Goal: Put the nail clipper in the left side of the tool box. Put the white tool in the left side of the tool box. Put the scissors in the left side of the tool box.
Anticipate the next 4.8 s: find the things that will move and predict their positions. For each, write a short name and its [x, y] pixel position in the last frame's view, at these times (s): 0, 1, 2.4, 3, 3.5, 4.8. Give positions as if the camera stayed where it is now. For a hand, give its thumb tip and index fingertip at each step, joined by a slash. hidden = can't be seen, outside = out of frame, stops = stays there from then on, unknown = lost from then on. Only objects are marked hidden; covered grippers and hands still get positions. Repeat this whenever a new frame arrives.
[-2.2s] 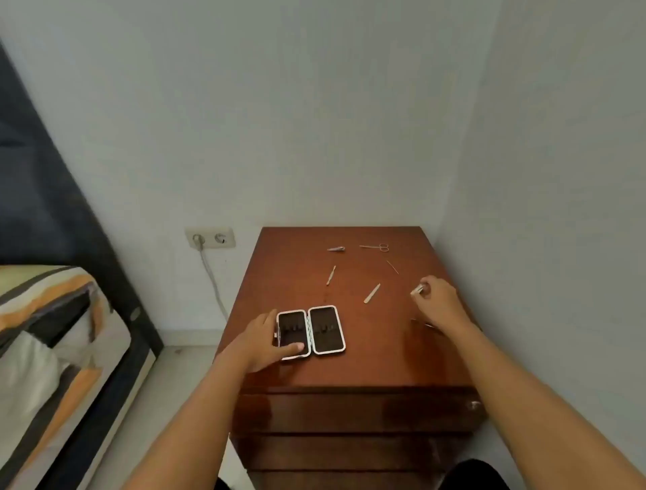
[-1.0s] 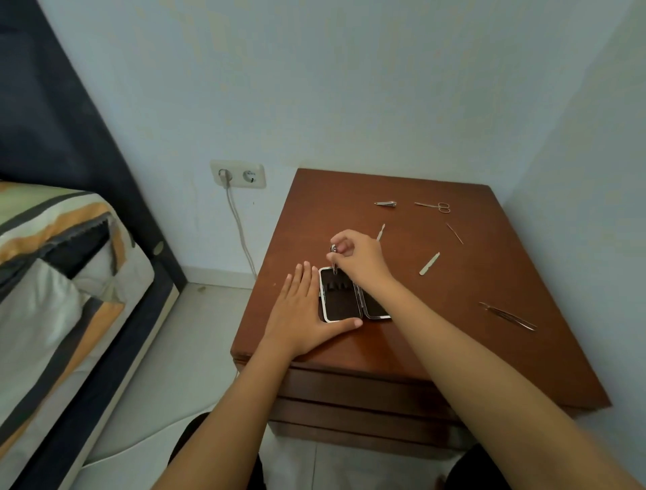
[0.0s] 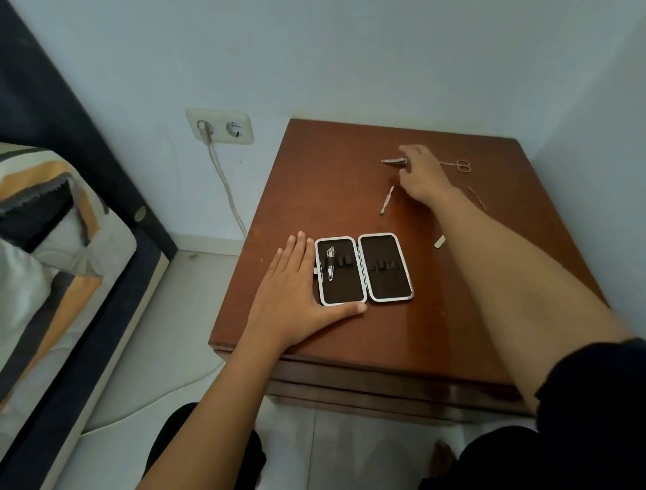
white-silver slanted nail clipper: [396, 162] [358, 240] [353, 262] stops
small metal scissors: [455, 165] [455, 165] [451, 164] [427, 181] [417, 202] [362, 287]
left hand: [363, 305]/[312, 228] [368, 306]/[316, 231] [365, 304]/[319, 230] [367, 302]/[320, 229] [365, 303]/[317, 230] [356, 312]/[328, 248]
right hand: [407, 170]/[403, 148] [357, 224]/[352, 228] [453, 183]/[461, 164] [425, 194]/[425, 181] [437, 206]/[431, 205] [373, 301]/[381, 313]

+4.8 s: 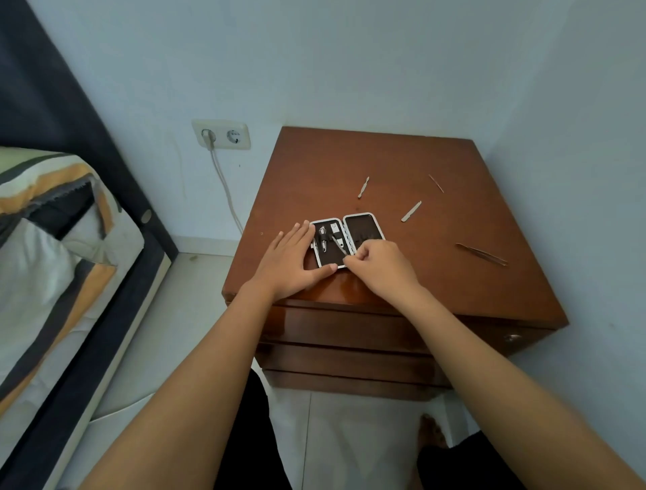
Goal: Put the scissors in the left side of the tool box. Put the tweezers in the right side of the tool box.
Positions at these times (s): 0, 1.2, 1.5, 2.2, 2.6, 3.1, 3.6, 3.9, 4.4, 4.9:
metal tweezers: [482, 255] [482, 255] [482, 255] [469, 250] [398, 223] [370, 212] [363, 225] [361, 232] [369, 247] [364, 239]
right hand: [350, 257]/[357, 268] [344, 269]/[335, 258] [342, 266]/[333, 250] [481, 253]/[477, 254] [401, 219]/[394, 217] [367, 208]/[370, 191] [359, 221]/[357, 202] [361, 234]/[356, 214] [387, 228]/[385, 209] [369, 247]/[361, 232]

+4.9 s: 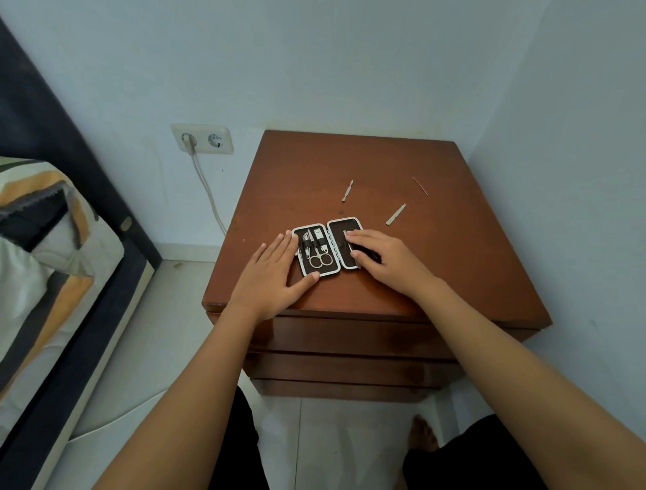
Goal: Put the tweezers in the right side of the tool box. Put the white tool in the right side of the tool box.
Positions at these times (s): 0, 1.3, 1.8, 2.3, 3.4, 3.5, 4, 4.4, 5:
flat white pointed nail file: [396, 214] [389, 238] [391, 238] [396, 238] [386, 247] [387, 247] [385, 249] [356, 255] [350, 258]
right hand: [354, 252]/[346, 236] [397, 240]/[400, 245] [399, 238]/[403, 245] [392, 242]/[402, 244] [398, 251]/[398, 250] [397, 252]/[403, 253] [398, 252]/[401, 259] [364, 262]/[359, 260] [354, 268]/[349, 263]

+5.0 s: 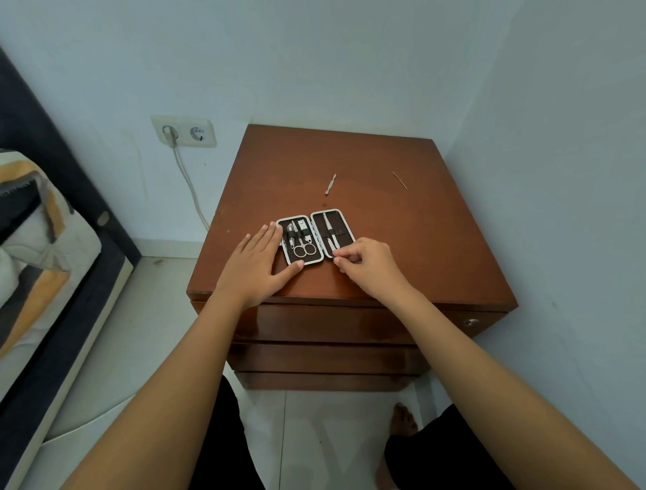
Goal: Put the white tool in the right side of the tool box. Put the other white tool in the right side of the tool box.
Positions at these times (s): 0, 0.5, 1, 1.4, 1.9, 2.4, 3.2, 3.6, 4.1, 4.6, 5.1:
narrow white cuticle tool: [331, 184] [331, 184] [331, 184] [331, 184] [345, 189] [370, 223] [365, 227] [352, 245] [352, 243] [348, 240] [343, 227]
right hand: [337, 257]/[332, 252] [330, 255]/[325, 246] [331, 261]/[329, 245] [339, 208]/[340, 196] [347, 208]/[341, 198] [380, 235]/[386, 228] [379, 237]/[378, 239] [365, 251]/[361, 256] [365, 248]/[360, 255] [354, 249]/[351, 238] [343, 250]/[348, 223]

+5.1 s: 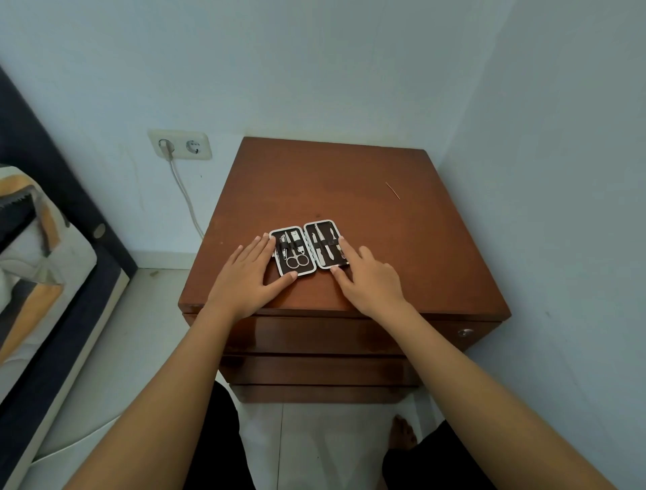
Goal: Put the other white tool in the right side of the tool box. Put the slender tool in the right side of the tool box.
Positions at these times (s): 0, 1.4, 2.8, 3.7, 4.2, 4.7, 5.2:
slender metal pick: [393, 191] [393, 192] [386, 244] [342, 251] [329, 248] [336, 250] [330, 243]
right hand: [335, 261]/[341, 234] [382, 224]/[394, 204] [381, 245]/[389, 247] [349, 250]/[343, 251] [334, 252]/[333, 253] [341, 264]/[337, 256] [329, 260]/[335, 243]

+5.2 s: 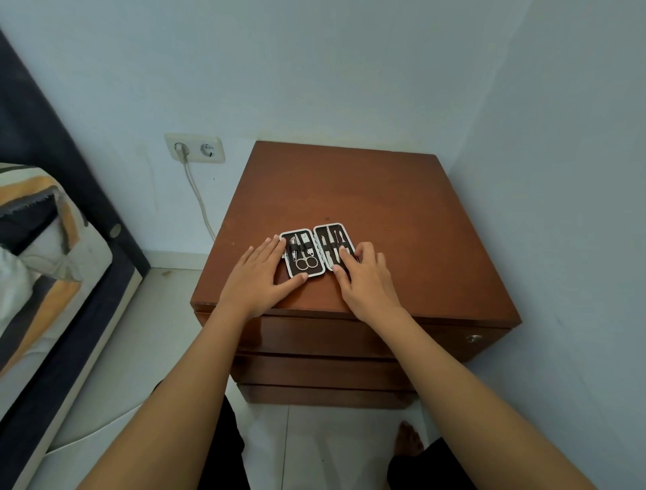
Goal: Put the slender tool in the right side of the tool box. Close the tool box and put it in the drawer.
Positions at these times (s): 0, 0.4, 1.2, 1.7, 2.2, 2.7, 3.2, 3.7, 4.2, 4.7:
checkered manicure tool box: [319, 251] [320, 251] [338, 247] [338, 252] [339, 252] [339, 252] [339, 252] [339, 252] [339, 252] [331, 252]
wooden drawer with lock: [347, 337] [347, 337] [347, 337] [347, 337] [347, 337] [347, 337] [346, 359] [351, 434] stops
left hand: [305, 274]/[285, 234] [306, 274]/[285, 233] [327, 270]/[312, 244] [324, 257]/[305, 238] [305, 268]/[295, 252] [221, 296]/[208, 290] [207, 334]/[190, 327] [175, 438]/[151, 415] [231, 322]/[207, 304] [294, 258]/[271, 230]
right hand: [337, 263]/[344, 245] [356, 255]/[357, 254] [372, 229]/[360, 226] [356, 259]/[352, 256] [393, 263]/[387, 261] [504, 321]/[516, 314] [516, 357]/[515, 350] [564, 460]/[559, 444] [499, 351]/[506, 325] [325, 262]/[336, 220]

